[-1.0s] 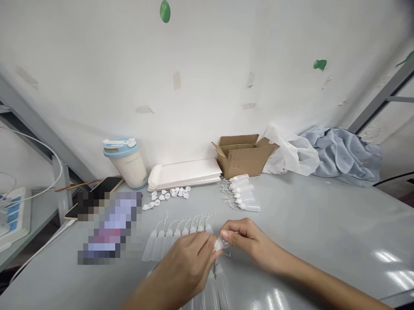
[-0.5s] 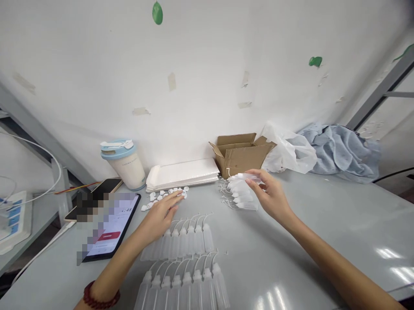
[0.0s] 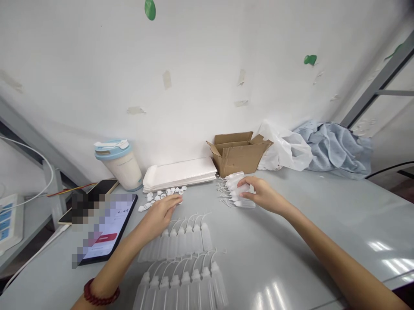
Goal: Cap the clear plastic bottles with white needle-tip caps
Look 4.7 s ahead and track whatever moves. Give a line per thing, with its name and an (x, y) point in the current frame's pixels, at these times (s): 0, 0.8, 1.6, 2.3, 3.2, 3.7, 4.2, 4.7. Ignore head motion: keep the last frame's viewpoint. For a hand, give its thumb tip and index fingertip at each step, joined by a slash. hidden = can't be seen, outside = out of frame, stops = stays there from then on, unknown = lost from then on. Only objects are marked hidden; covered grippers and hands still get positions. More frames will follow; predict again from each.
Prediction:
clear plastic bottle: (206, 237) (206, 237) (220, 215) (215, 221) (220, 232) (222, 229) (221, 230) (220, 238)
white needle-tip cap: hidden (175, 204) (197, 220) (201, 223) (204, 228) (209, 228) (206, 230) (210, 238)
left hand: (177, 204)/(184, 201) (175, 206)/(179, 201) (200, 220)/(202, 221) (203, 223)/(208, 227) (207, 224)/(200, 249) (207, 228)/(213, 230) (209, 234)/(215, 243) (210, 238)/(208, 262)
right hand: (242, 192)/(239, 189) (217, 229)/(210, 226) (218, 222)/(217, 219) (218, 217)/(219, 220) (212, 239)/(203, 230) (215, 233)/(207, 233) (214, 234)/(213, 223) (215, 238)/(212, 227)

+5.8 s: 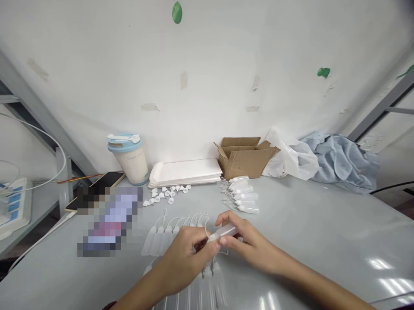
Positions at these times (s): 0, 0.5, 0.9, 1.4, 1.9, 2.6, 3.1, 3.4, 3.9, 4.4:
clear plastic bottle: (224, 232) (224, 237) (223, 234) (224, 235) (225, 226) (245, 182) (244, 185) hidden hidden hidden
white needle-tip cap: (213, 238) (215, 239) (213, 235) (214, 235) (215, 228) (235, 182) (234, 185) hidden hidden hidden
clear plastic bottle: (219, 286) (219, 286) (219, 286) (219, 286) (219, 286) (219, 286) (219, 286) (219, 286) (220, 283) (225, 246)
white needle-tip cap: hidden hidden hidden hidden hidden hidden hidden (174, 201) (196, 218) (206, 227)
left hand: (220, 240)/(203, 262) (215, 245)/(209, 257) (216, 234)/(208, 260) (215, 230)/(211, 263) (213, 233)/(208, 237) (173, 205)/(176, 203) (173, 204)/(175, 209) (177, 203)/(175, 205) (201, 222)/(199, 216) (209, 231)/(208, 225)
right hand: (219, 234)/(218, 229) (219, 225)/(235, 243) (228, 238)/(220, 240) (230, 234)/(218, 235) (224, 215)/(229, 233) (246, 182)/(240, 180) (247, 182)/(241, 181) (241, 194)/(242, 200) (221, 291)/(240, 296) (225, 255)/(240, 266)

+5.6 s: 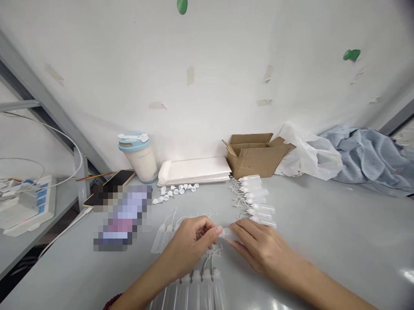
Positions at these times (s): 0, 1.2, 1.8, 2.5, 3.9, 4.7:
clear plastic bottle: (229, 233) (235, 233) (235, 234) (230, 227) (236, 224) (234, 240)
white needle-tip cap: (219, 231) (223, 233) (225, 233) (221, 229) (224, 223) (223, 240)
left hand: (221, 227)/(218, 242) (225, 237)/(226, 242) (224, 238)/(229, 239) (226, 229)/(223, 250) (219, 221)/(215, 241) (225, 234)/(218, 261)
right hand: (233, 238)/(232, 240) (236, 229)/(235, 247) (233, 222)/(245, 245) (234, 230)/(225, 225) (237, 226)/(232, 225) (231, 248)/(228, 238)

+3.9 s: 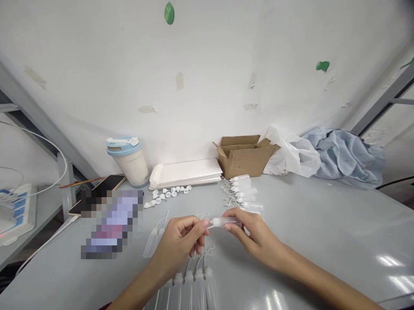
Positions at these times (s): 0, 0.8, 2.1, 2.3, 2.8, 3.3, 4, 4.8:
clear plastic bottle: (226, 222) (223, 238) (252, 205) stops
white needle-tip cap: (214, 222) (213, 238) (243, 203) stops
clear plastic bottle: (212, 290) (212, 290) (212, 290) (212, 290) (212, 290) (219, 296) (223, 264) (213, 222)
white needle-tip cap: hidden hidden (150, 204) (152, 206) (156, 211) (179, 210) (196, 220) (205, 231)
left hand: (210, 220)/(206, 240) (216, 233)/(209, 259) (148, 205)/(152, 200) (148, 207)/(153, 205) (154, 210)/(157, 211) (182, 205)/(181, 201) (199, 214)/(198, 212) (207, 225)/(209, 235)
right hand: (227, 224)/(223, 223) (221, 245)/(219, 237) (248, 202)/(251, 204) (250, 202)/(252, 203) (216, 293)/(214, 287) (216, 305)/(224, 305) (213, 302)/(227, 283) (223, 247)/(229, 253)

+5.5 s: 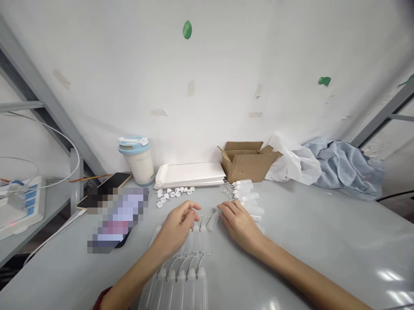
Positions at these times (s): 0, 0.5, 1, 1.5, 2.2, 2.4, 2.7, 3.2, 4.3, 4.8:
clear plastic bottle: (212, 221) (214, 220) (214, 215) (213, 210) (214, 218) (212, 219) (216, 212) (216, 215) (217, 221) (221, 216)
left hand: (192, 212)/(201, 213) (214, 224)/(209, 229) (212, 219)/(210, 223) (210, 215)/(209, 214) (212, 221)/(213, 222) (213, 222)/(213, 224) (213, 218)/(213, 218) (215, 220)/(215, 221) (217, 224)/(216, 225) (219, 224)/(219, 226)
right hand: (225, 214)/(217, 210) (223, 215)/(215, 212) (227, 215)/(218, 209) (229, 218)/(220, 211) (226, 227)/(217, 208) (228, 232)/(215, 212) (234, 224)/(224, 204) (236, 220)/(223, 206) (233, 232)/(219, 216) (237, 225)/(228, 218)

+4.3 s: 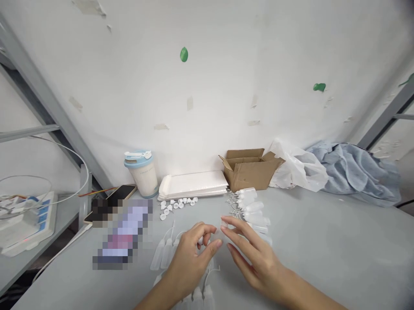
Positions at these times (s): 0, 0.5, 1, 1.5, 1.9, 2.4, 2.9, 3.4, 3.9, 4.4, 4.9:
clear plastic bottle: (221, 233) (223, 228) (228, 230) (224, 243) (231, 230) (226, 250) (224, 255) (224, 244) (226, 236) (224, 245) (222, 251)
white needle-tip cap: hidden hidden (203, 244) (200, 244) (196, 245) (192, 245) (190, 242) (196, 251) (197, 250) (197, 249) (205, 249)
left hand: (219, 237)/(219, 238) (221, 237)/(221, 240) (221, 237)/(229, 242) (220, 238)/(223, 239) (204, 271)/(218, 271) (214, 247)/(214, 253) (212, 237)/(212, 240) (214, 242)/(221, 239) (215, 247)/(222, 235) (220, 243)/(218, 245) (205, 230)/(209, 217)
right hand: (237, 246)/(221, 229) (239, 238)/(230, 231) (228, 235)/(220, 230) (222, 250)/(213, 239) (228, 236)/(225, 227) (222, 261)/(217, 245) (219, 268)/(213, 244) (221, 253)/(216, 237) (225, 242)/(223, 234) (224, 254)/(218, 236) (222, 256)/(219, 251)

